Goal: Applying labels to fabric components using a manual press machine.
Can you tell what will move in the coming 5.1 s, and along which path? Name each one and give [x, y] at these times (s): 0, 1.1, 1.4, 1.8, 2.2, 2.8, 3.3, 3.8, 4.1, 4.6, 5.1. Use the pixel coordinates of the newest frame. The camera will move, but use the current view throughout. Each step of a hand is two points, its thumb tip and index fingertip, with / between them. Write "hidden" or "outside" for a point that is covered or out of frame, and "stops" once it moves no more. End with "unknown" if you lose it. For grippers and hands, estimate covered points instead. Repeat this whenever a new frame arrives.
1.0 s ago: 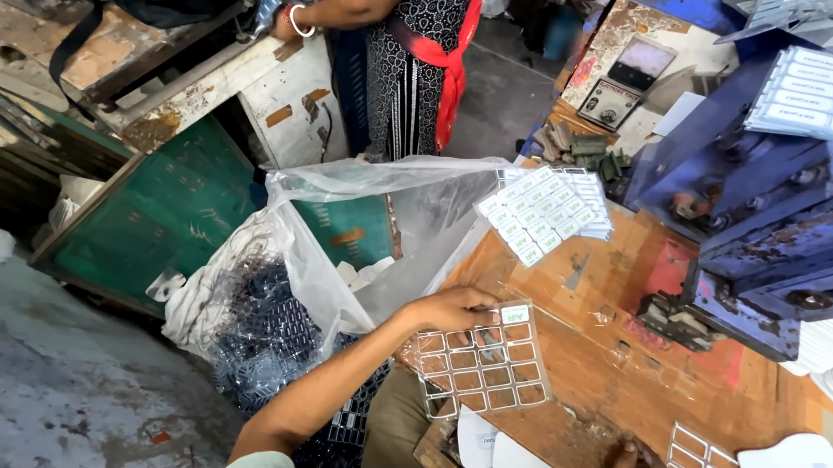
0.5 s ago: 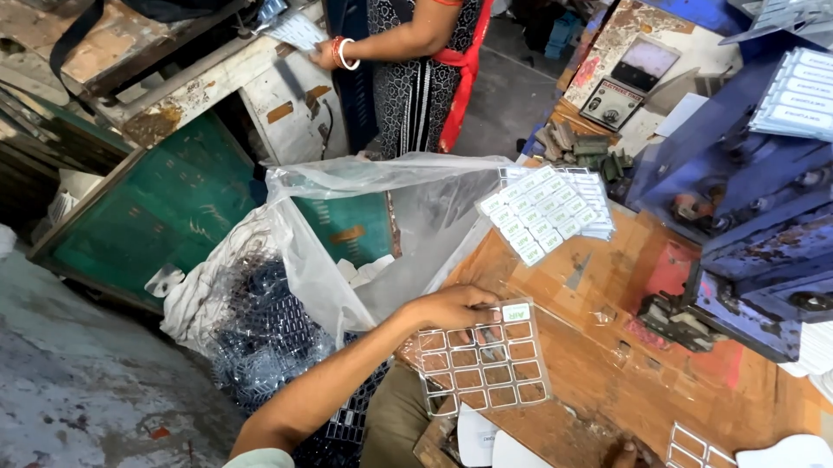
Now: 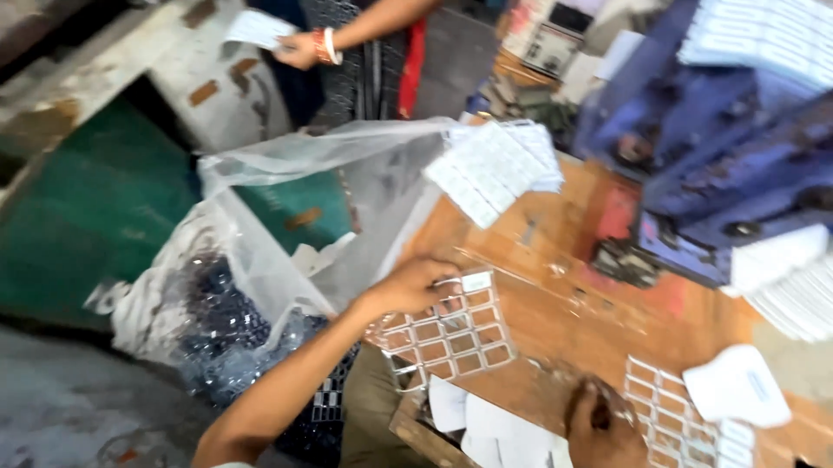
clear grid sheet with a few green AIR labels: [445, 333] [465, 332] stops
wide sheet of blue-printed labels: [260, 29] [376, 100] [381, 131] [508, 315] [505, 321] [515, 323] [476, 317] [485, 331] stops
narrow sheet of blue-printed labels: hidden hidden hidden hidden hidden hidden [665, 421] [697, 467] stops
left hand: [457, 288]/[461, 292] [353, 91]/[339, 92] [371, 117]/[364, 107] [475, 312]/[458, 269] [449, 321]/[419, 313] [442, 309]/[429, 273] [428, 328]/[419, 289] [632, 423]/[617, 349] outside/[683, 422] [622, 449]/[640, 395] [598, 409]/[582, 322]
right hand: [591, 383]/[600, 378] [565, 374]/[576, 384] [569, 376]/[574, 371] [527, 404]/[551, 360] [524, 377]/[550, 356] [510, 386]/[515, 379] [703, 458]/[705, 448] outside outside outside outside

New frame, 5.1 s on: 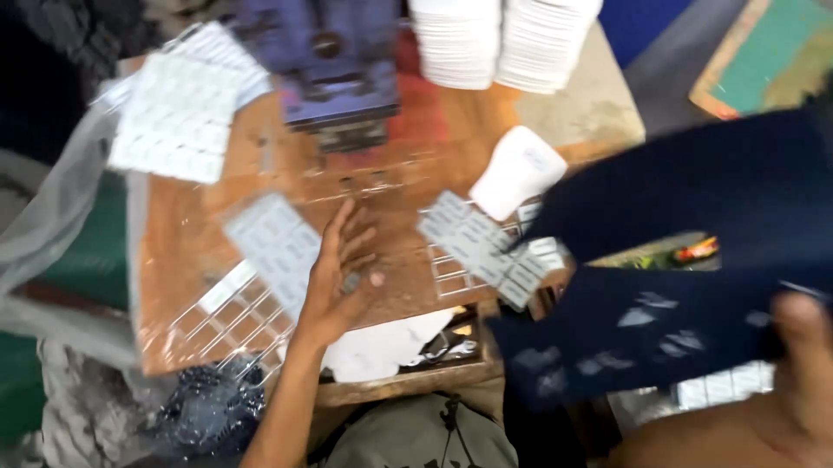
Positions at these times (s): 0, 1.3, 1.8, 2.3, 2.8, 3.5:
clear grid sheet with a few green AIR labels: [234, 325] [234, 325] [234, 325] [234, 316] [198, 331] [385, 232]
navy fabric shoe upper: [677, 266] [435, 202] stops
left hand: [386, 273]/[347, 200] [349, 202]/[335, 171] [197, 248]/[164, 211] [234, 296]/[205, 242] [137, 358]/[151, 327] [328, 212]/[335, 189]
right hand: [779, 297]/[773, 279] [512, 190]/[524, 158] [504, 221]/[522, 200] [304, 303]/[326, 238] [313, 298]/[319, 256] [427, 190]/[431, 171]

